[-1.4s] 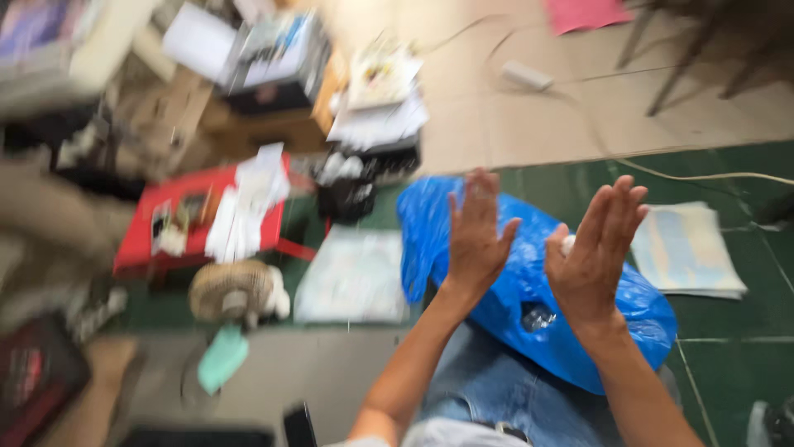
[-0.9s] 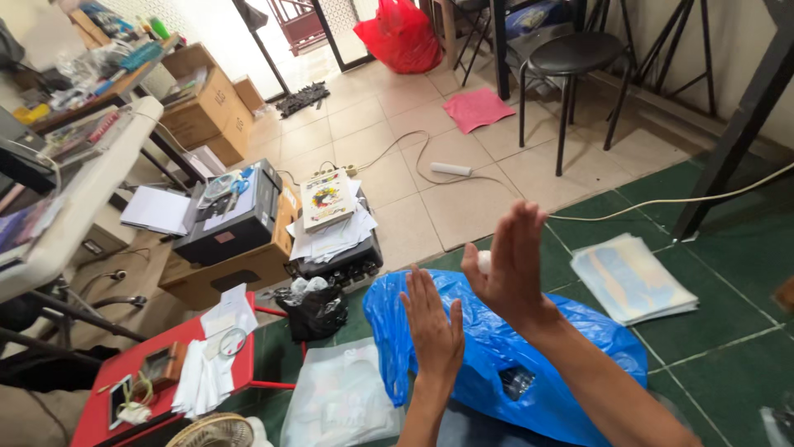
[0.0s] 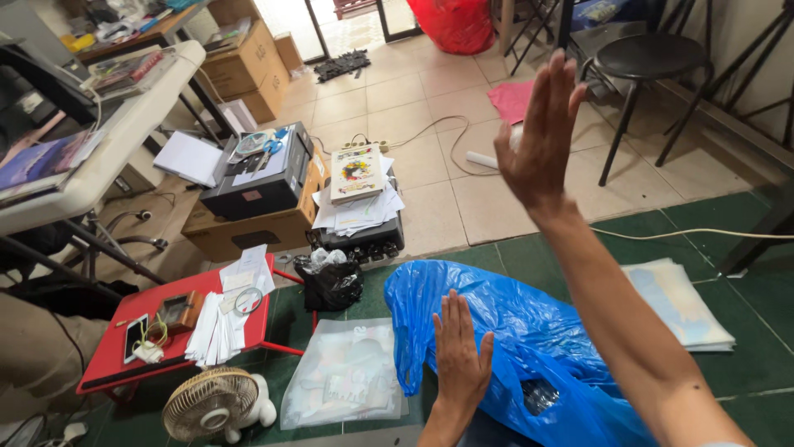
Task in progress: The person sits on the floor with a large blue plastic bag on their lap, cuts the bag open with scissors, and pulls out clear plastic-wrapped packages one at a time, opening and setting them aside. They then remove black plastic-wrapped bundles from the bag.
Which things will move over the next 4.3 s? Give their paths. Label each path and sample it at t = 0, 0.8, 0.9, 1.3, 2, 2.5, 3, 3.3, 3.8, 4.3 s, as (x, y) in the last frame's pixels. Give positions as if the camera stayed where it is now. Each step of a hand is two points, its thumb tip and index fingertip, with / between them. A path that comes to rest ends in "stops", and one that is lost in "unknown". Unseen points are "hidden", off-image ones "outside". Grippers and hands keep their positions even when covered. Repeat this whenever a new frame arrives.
large blue plastic bag: (521, 348) (521, 348) (521, 348) (521, 348) (521, 348) (521, 348) (521, 348) (520, 353) (513, 367) (531, 353)
small white crumpled wad: (516, 138) (558, 439) outside outside outside outside outside stops
left hand: (492, 333)/(459, 298) (524, 410)/(516, 376) outside/(538, 421) outside (480, 438)/(476, 427) (491, 435)/(487, 430) (490, 407)/(482, 380) (498, 408)/(483, 411) (474, 408)/(466, 399) (428, 267)/(435, 258)
right hand: (507, 123)/(548, 70) (530, 425)/(538, 432) outside outside outside outside (701, 416)/(688, 411) (522, 401)/(512, 356) (558, 306)/(552, 303) (517, 349)/(519, 329)

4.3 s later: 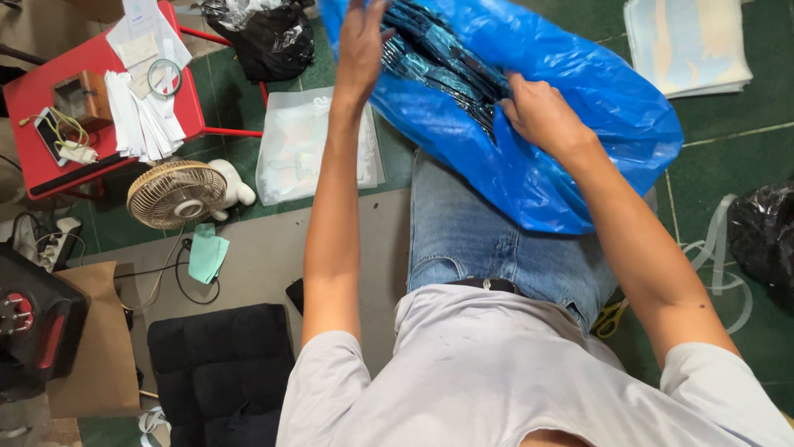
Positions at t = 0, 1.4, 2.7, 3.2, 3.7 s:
large blue plastic bag: (521, 106) (505, 89) (447, 123) (510, 159) (500, 134)
black plastic-wrapped package: hidden (447, 39) (676, 198) outside hidden
left hand: outside (385, 6)/outside (497, 211)/(461, 163) (437, 201)/(419, 196) (459, 205)/(444, 191)
right hand: (503, 101)/(510, 74) (445, 36)/(449, 14) (707, 98)/(743, 37) outside unknown

